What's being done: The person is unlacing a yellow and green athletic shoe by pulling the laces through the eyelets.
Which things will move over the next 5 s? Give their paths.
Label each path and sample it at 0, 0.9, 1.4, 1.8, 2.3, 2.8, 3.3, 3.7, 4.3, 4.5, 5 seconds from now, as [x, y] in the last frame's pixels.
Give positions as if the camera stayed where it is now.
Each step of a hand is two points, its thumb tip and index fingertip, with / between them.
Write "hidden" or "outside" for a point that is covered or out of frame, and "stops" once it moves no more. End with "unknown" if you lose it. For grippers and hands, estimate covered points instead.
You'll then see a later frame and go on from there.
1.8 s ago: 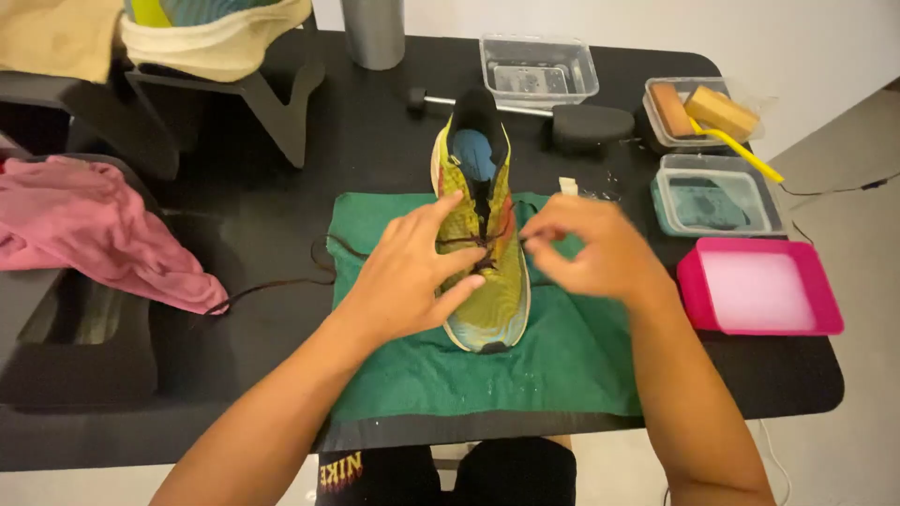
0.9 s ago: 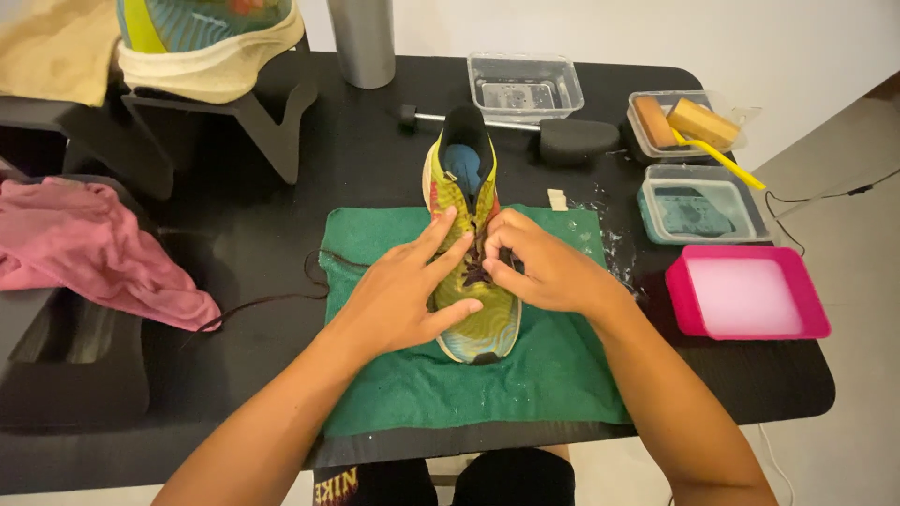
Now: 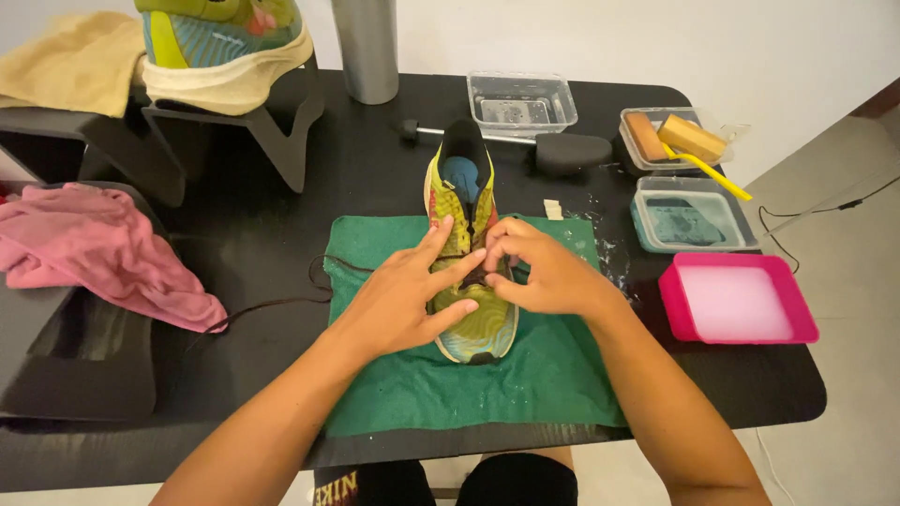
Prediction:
left hand: [471, 306]/[484, 254] [471, 309]/[478, 282] stops
right hand: [490, 282]/[490, 272] [495, 288]/[500, 280] [494, 272]/[500, 273] [497, 275]/[497, 254] [496, 275]/[501, 272] [499, 267]/[501, 268] [504, 267]/[510, 269] [502, 271]/[507, 270] [496, 295]/[494, 244] [497, 284]/[503, 263] [498, 263]/[492, 239]

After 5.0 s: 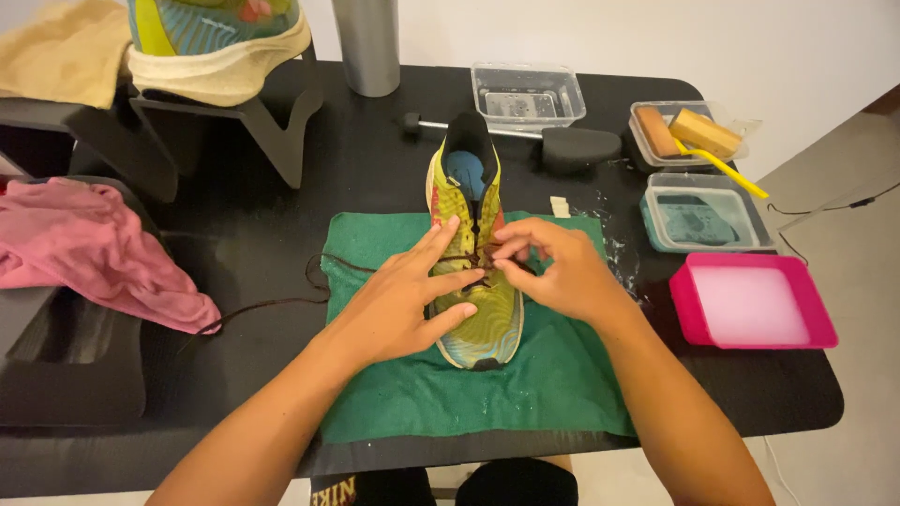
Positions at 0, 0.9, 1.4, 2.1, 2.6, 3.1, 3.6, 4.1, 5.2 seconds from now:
left hand: [471, 312]/[479, 279] [484, 319]/[483, 277] [484, 319]/[474, 285] [482, 318]/[483, 254] [481, 318]/[489, 254] [480, 317]/[492, 262] [474, 305]/[486, 304] [469, 292]/[484, 301] [474, 285]/[483, 267]
right hand: [502, 264]/[497, 238] [513, 258]/[510, 252] [513, 256]/[506, 253] [513, 259]/[510, 253] [513, 301]/[509, 294] [519, 298]/[513, 299] [518, 327]/[511, 318] [500, 270]/[490, 258] [510, 267]/[509, 265]

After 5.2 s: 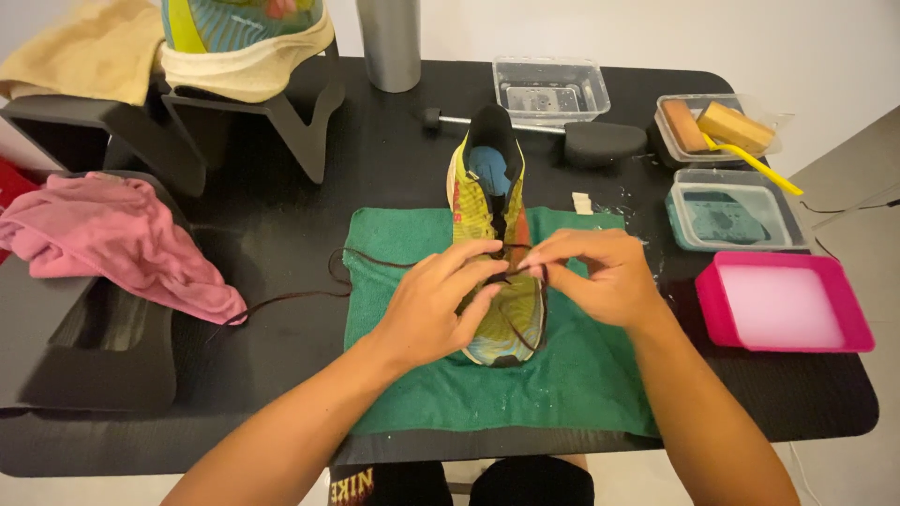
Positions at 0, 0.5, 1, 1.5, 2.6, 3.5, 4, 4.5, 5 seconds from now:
left hand: [496, 284]/[505, 266] [490, 288]/[508, 270] [489, 289]/[500, 289] [487, 291]/[504, 290] [484, 303]/[502, 309] [488, 312]/[505, 319] [497, 323]/[505, 324] [482, 290]/[495, 293] [485, 291]/[493, 295]
right hand: [532, 266]/[531, 264] [523, 310]/[518, 303] [521, 314]/[513, 309] [519, 266]/[515, 255] [533, 258]/[529, 216] [519, 275]/[507, 261] [519, 268]/[512, 269] [531, 275]/[527, 275] [540, 281]/[541, 287]

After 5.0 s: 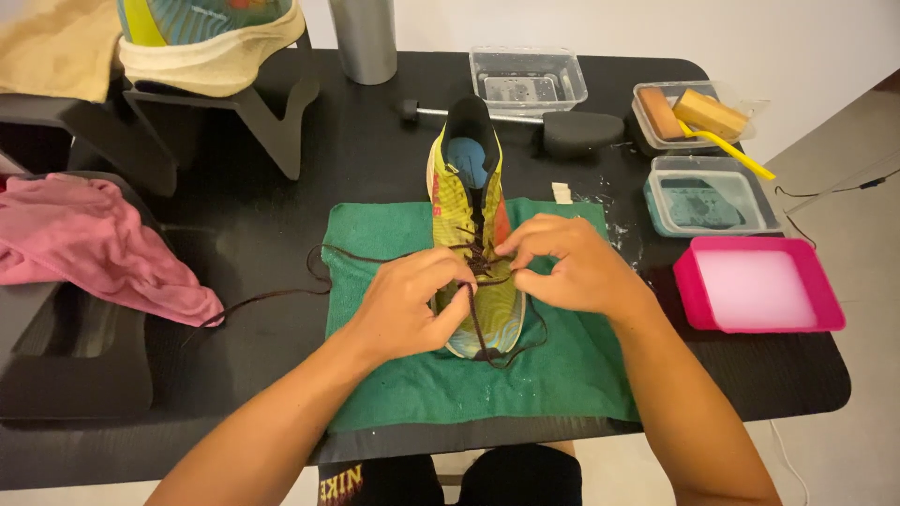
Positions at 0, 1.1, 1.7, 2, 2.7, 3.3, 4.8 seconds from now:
left hand: [465, 282]/[474, 285] [469, 259]/[476, 258] [496, 250]/[485, 249] [490, 243]/[487, 240] [489, 246]/[481, 238] [487, 241]/[478, 250] [447, 265]/[485, 235]
right hand: [520, 270]/[521, 276] [503, 238]/[510, 253] [508, 255]/[515, 262] [506, 247]/[519, 258] [502, 253]/[522, 267] [499, 255]/[516, 261] [544, 233]/[533, 202]

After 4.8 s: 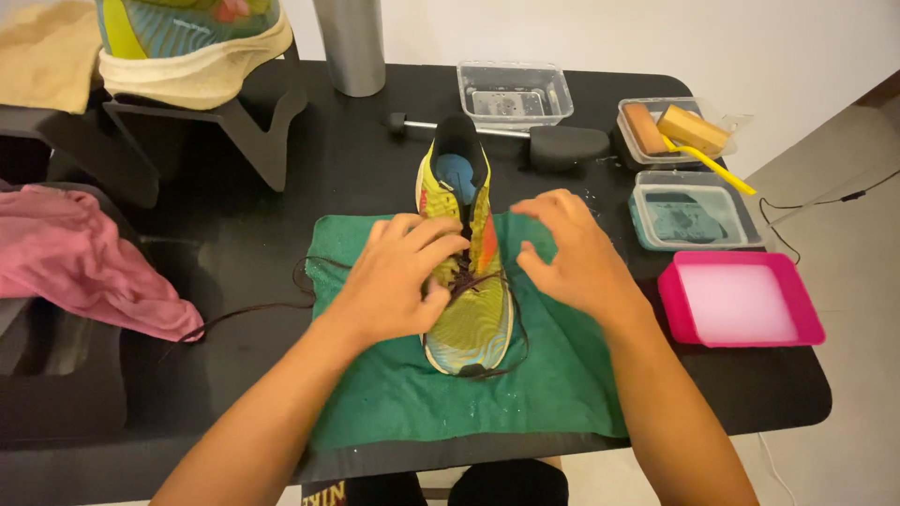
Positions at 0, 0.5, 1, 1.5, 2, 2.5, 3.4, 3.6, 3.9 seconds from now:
dark brown shoelace: [465, 278] [465, 278] [445, 273] [457, 281] [450, 282] [456, 283] [454, 282] stops
left hand: [429, 279]/[467, 249] [427, 270]/[449, 235] [420, 265]/[431, 239] [434, 271]/[445, 243] [440, 285]/[444, 240] [426, 250]/[442, 234] [438, 262]/[457, 235] [439, 263]/[450, 238] [443, 268]/[446, 243]
right hand: [526, 246]/[515, 216] [481, 274]/[459, 243] [448, 270]/[451, 263] [471, 279]/[472, 281] [463, 270]/[457, 272] [471, 290]/[487, 291] [470, 286]/[473, 289] [468, 294]/[470, 291] [459, 284]/[461, 277]

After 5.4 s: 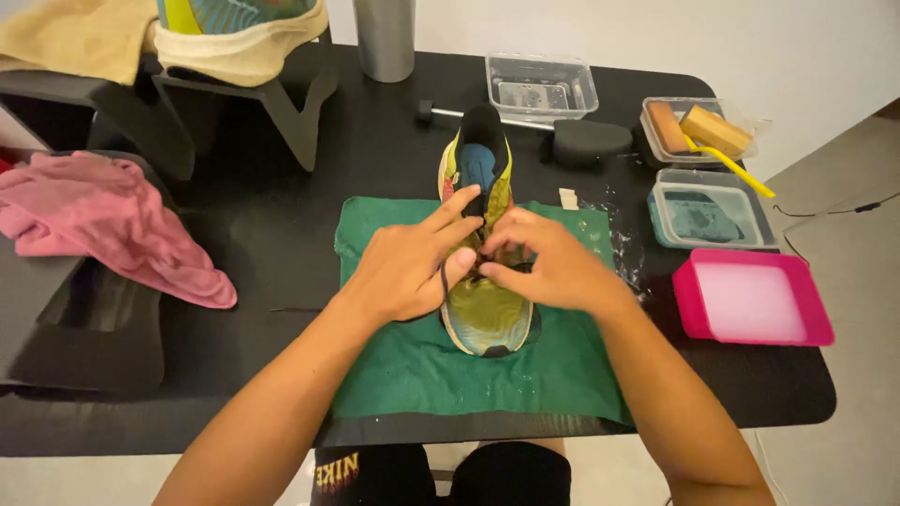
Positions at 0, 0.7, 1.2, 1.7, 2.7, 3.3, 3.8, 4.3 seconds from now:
left hand: [475, 254]/[477, 230] [470, 258]/[482, 219] [454, 253]/[484, 212] [485, 264]/[474, 253] [469, 251]/[466, 255] [468, 244]/[468, 254] stops
right hand: [486, 271]/[484, 256] [496, 269]/[496, 272] [519, 284]/[519, 287] [512, 248]/[527, 262] [499, 264]/[502, 253] [491, 262]/[482, 254] [500, 244]/[491, 238] [639, 149]/[606, 170]

